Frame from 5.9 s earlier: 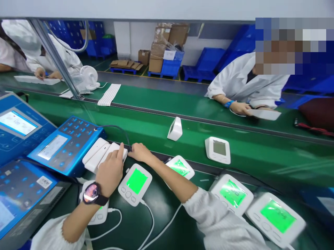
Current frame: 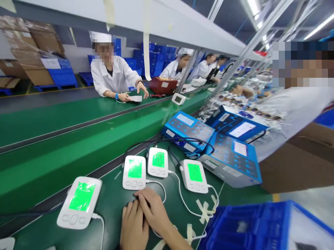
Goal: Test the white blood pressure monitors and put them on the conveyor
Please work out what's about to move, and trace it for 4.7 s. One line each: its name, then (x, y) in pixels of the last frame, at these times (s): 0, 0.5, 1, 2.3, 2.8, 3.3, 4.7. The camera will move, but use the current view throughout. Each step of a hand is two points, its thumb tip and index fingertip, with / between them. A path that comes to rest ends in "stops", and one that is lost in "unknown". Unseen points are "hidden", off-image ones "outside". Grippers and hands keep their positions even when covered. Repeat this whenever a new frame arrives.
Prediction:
white blood pressure monitor: (195, 175) (193, 174) (195, 173) (150, 147) (146, 118) stops
white blood pressure monitor: (158, 162) (158, 162) (158, 162) (158, 162) (158, 162) (166, 163) hidden
white USB cable: (181, 194) (181, 194) (181, 194) (181, 194) (177, 192) (174, 190) (185, 203)
left hand: (138, 212)/(142, 197) (174, 193)/(175, 189) (187, 156)/(182, 158) (146, 143)/(131, 133) (127, 139)/(124, 133) (165, 149)/(160, 151) unknown
right hand: (140, 193)/(133, 195) (208, 176)/(203, 174) (208, 176)/(208, 192) unknown

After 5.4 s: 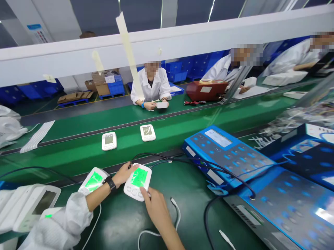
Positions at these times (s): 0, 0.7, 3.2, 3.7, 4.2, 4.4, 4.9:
white blood pressure monitor: (138, 181) (116, 159) hidden hidden (131, 136) stops
white USB cable: (144, 235) (147, 240) hidden hidden (164, 205) stops
left hand: (140, 164)/(134, 170) (112, 156)/(108, 147) unknown
right hand: (142, 187)/(141, 197) (143, 194)/(154, 207) unknown

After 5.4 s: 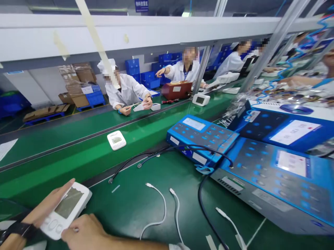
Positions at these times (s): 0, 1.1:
white blood pressure monitor: (65, 208) (101, 160)
left hand: (77, 180)/(75, 198) (108, 153)/(103, 149)
right hand: (63, 236)/(61, 244) outside

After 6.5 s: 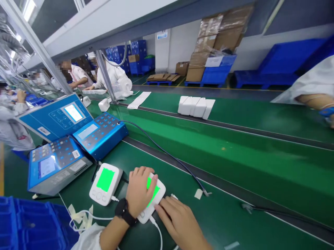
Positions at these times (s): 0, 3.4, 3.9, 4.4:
white blood pressure monitor: (150, 197) (319, 155) stops
white blood pressure monitor: (105, 183) hidden (121, 171) (121, 171)
right hand: (157, 203)/(156, 211) (117, 190)/(123, 188) (125, 189)/(128, 188) (125, 189)/(128, 187)

